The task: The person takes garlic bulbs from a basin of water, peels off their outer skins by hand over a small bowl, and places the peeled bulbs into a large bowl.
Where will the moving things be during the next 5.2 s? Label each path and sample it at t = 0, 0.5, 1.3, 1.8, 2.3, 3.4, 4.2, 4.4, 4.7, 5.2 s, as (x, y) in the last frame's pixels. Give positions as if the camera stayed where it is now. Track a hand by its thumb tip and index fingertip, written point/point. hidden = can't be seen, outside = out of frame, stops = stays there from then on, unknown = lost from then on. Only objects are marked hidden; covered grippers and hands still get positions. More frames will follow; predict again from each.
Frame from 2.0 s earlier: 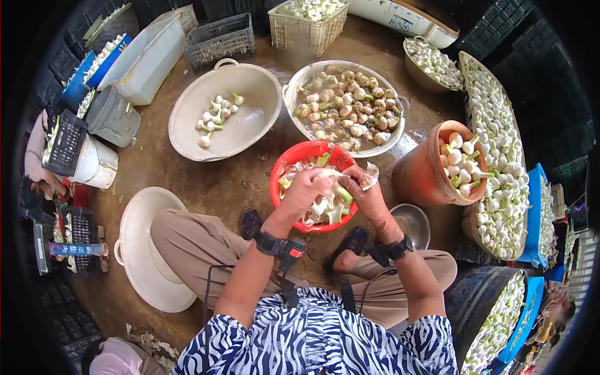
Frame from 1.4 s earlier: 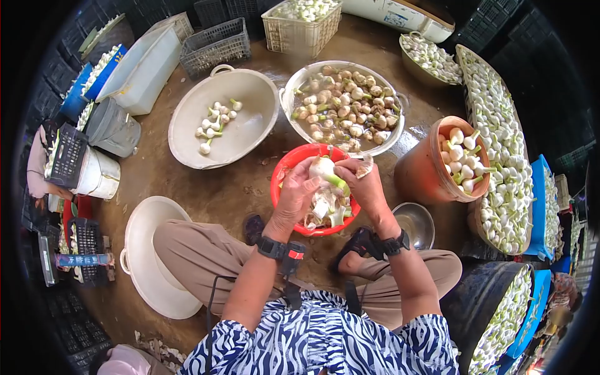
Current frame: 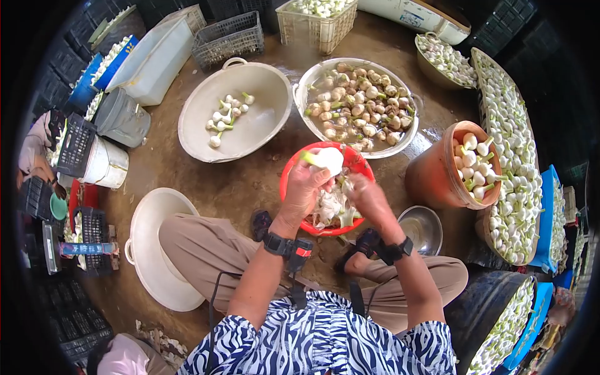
garlic bulb with green stem: (328, 160) (371, 170) hidden hidden hidden hidden hidden hidden hidden hidden
garlic bulb with green stem: hidden hidden (356, 142) (352, 142) (335, 181) (334, 181) (327, 167) (325, 173) (327, 209) (336, 185)
left hand: (331, 172)/(325, 149) (332, 162)/(337, 159) (330, 148)/(333, 138) (341, 135)/(350, 140) (335, 168)/(339, 176) (340, 186)/(336, 170) (319, 168)/(325, 156) (320, 175)/(325, 161) (310, 164)/(313, 157) (336, 194)/(339, 163)
right hand: (349, 188)/(351, 176) (389, 161)/(385, 165) (358, 141)/(359, 141) (364, 135)/(363, 135) (351, 190)/(349, 189) (350, 171)/(348, 174) (343, 166)/(343, 166) (342, 168)/(343, 171) (328, 182)/(329, 185) (355, 159)/(352, 160)

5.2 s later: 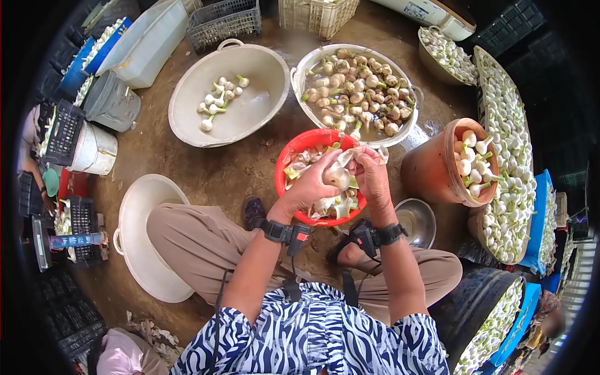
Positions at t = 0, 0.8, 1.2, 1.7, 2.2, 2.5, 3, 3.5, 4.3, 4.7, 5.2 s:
garlic bulb with green stem: (337, 176) (348, 173) (353, 177) (368, 173) (371, 167) (355, 183) (358, 168) (354, 173) (369, 177) (463, 145) hidden
left hand: (335, 185)/(340, 153) (311, 150)/(315, 148) (343, 167)/(334, 169) (340, 163)/(347, 152) (336, 164)/(338, 164) (345, 168)/(346, 167) (337, 165)/(339, 149) (342, 184)/(344, 168) (357, 164)/(362, 160) (342, 160)/(347, 154) (320, 142)/(320, 143)
right hand: (357, 149)/(354, 151) (346, 184)/(341, 170) (363, 175)/(355, 167) (365, 188)/(359, 183) (367, 182)/(360, 173) (357, 195)/(348, 183) (358, 183)/(355, 184) (354, 187)/(352, 190) (372, 190)/(365, 180) (451, 155)/(448, 157) (338, 128)/(332, 126)

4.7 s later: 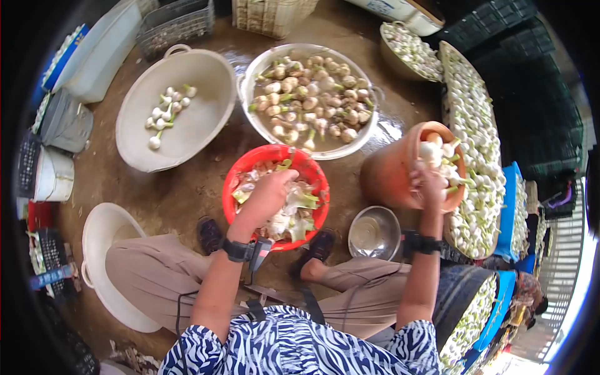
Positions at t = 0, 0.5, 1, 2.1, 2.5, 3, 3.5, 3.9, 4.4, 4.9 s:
garlic bulb with green stem: hidden (283, 132) (310, 122) (274, 200) (263, 212) (267, 210) (276, 204) (272, 204) (265, 200) (299, 179)
left hand: (291, 186)/(296, 178) (267, 164)/(267, 165) (282, 140)/(283, 138) (276, 204)/(270, 186) (253, 215)/(264, 189) (263, 207)/(279, 191) (283, 205)/(281, 187) (275, 202)/(282, 182) (263, 184)/(268, 179) (289, 199)/(295, 188)
right hand: (415, 166)/(412, 167) (290, 139)/(284, 137) (313, 134)/(307, 112) (295, 196)/(293, 197) (316, 177)/(317, 178) (289, 211)/(281, 200) (289, 193)/(288, 186) (309, 173)/(302, 172) (288, 207)/(287, 198) (329, 182)/(326, 173)

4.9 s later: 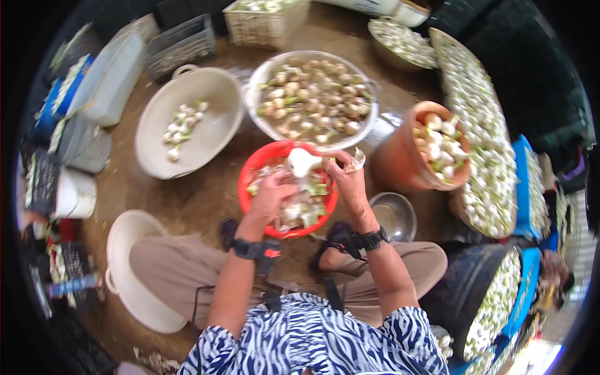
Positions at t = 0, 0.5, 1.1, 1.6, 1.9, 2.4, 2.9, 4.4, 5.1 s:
garlic bulb with green stem: hidden hidden hidden hidden hidden hidden (347, 122) (285, 196) (278, 203)
left hand: (295, 181)/(300, 171) (283, 192)/(281, 170) (266, 188)/(267, 183) (261, 183)/(258, 177) (263, 182)/(266, 179) (279, 175)/(282, 165) (290, 156)/(290, 147) (280, 199)/(279, 180) (279, 207)/(286, 186)
right hand: (328, 161)/(325, 154) (338, 171)/(334, 152) (292, 190)/(281, 180) (312, 242)/(313, 243) (341, 224)/(344, 223) (296, 182)/(298, 178) (341, 126)/(346, 122) (316, 177)/(313, 177) (295, 198)/(293, 193)

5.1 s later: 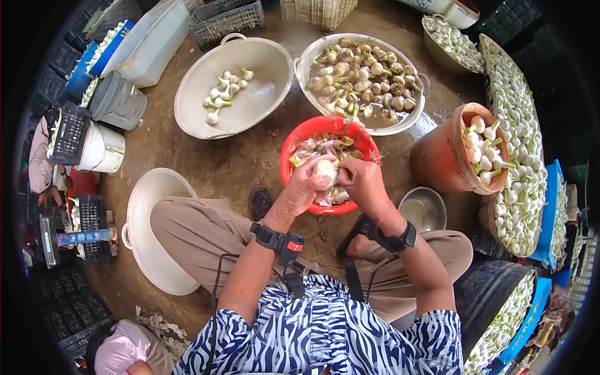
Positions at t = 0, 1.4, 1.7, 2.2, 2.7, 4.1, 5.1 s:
garlic bulb with green stem: (324, 173) (333, 158) (476, 116) hidden hidden hidden hidden
small garlic bulb: hidden hidden hidden (326, 103) (335, 114) (347, 163) (341, 168)
left hand: (327, 175)/(334, 158) (337, 170)/(329, 126) (331, 136)/(326, 111) (306, 116)/(305, 106) (325, 108)/(335, 108) (348, 164)/(344, 152) (345, 174)/(351, 153)
right hand: (343, 171)/(341, 166) (338, 154)/(339, 137) (473, 113)/(476, 107) (334, 104)/(328, 103) (344, 115)/(342, 114) (368, 156)/(369, 157) (355, 163)/(352, 156)

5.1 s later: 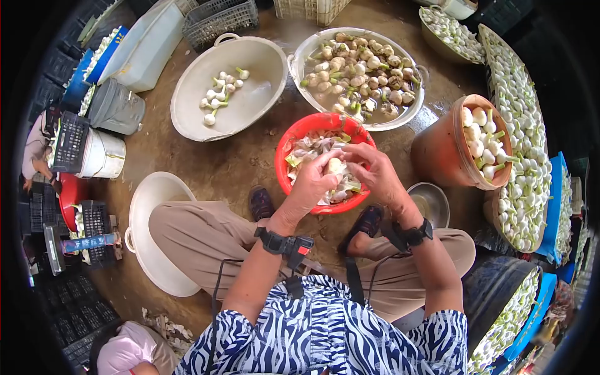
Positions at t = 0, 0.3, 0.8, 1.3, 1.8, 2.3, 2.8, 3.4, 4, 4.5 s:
small garlic bulb: (335, 168) (339, 176) (334, 164) (333, 160) (324, 162) hidden hidden hidden hidden hidden
small garlic bulb: hidden hidden hidden hidden hidden (355, 114) (345, 109) (327, 158) (334, 165) (337, 171)
left hand: (339, 174)/(345, 152) (339, 180)/(351, 160) (334, 166)/(340, 149) (333, 166)/(341, 154) (328, 165)/(329, 156) (245, 82)/(255, 79) (335, 100)/(343, 106) (331, 150)/(333, 150) (337, 173)/(334, 148) (335, 178)/(335, 157)
right hand: (349, 162)/(345, 155) (349, 157)/(350, 152) (344, 163)/(341, 170) (359, 146)/(356, 150) (342, 150)/(336, 139) (358, 114)/(353, 113) (358, 112)/(355, 114) (352, 148)/(352, 147) (346, 162)/(345, 162) (342, 166)/(345, 168)

